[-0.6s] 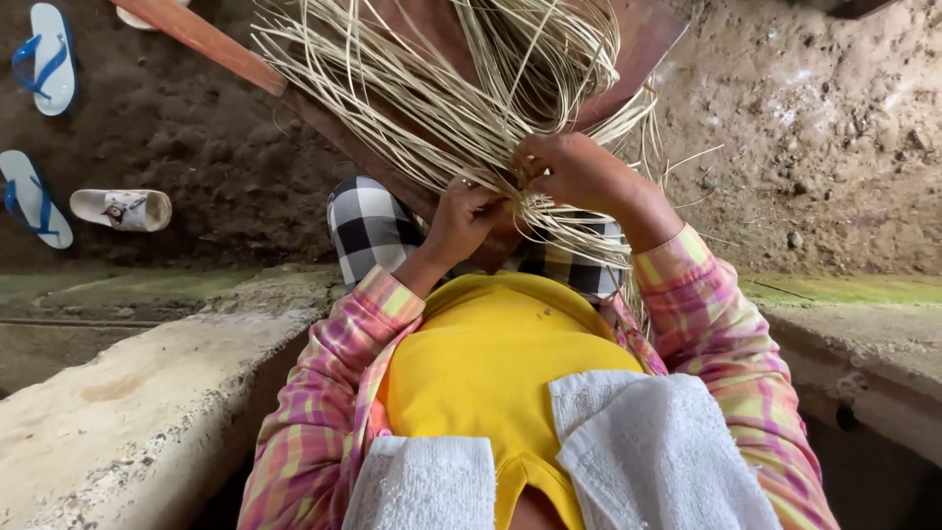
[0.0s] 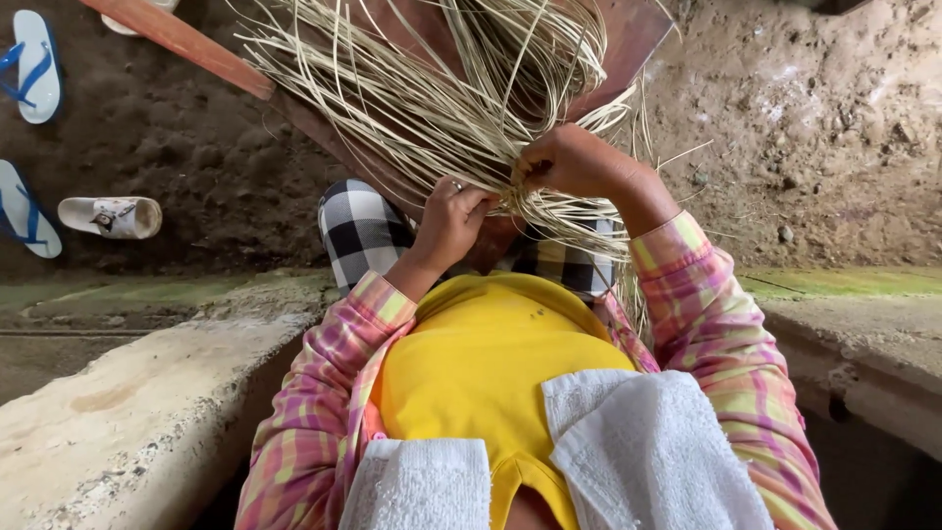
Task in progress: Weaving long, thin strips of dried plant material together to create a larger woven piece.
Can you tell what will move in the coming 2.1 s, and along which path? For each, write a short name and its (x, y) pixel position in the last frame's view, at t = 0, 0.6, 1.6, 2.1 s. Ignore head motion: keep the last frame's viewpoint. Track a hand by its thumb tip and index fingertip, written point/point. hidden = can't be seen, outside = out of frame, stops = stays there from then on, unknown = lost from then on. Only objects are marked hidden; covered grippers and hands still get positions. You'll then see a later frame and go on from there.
bundle of pale dried plant strips: (471, 130) (477, 127) (479, 134) (449, 90)
left hand: (493, 198)/(497, 195) (520, 182)/(496, 206) (532, 190)/(528, 190) (550, 223)/(544, 216)
right hand: (524, 189)/(527, 180) (526, 171)/(527, 166) (524, 180)/(532, 181) (327, 132)/(314, 146)

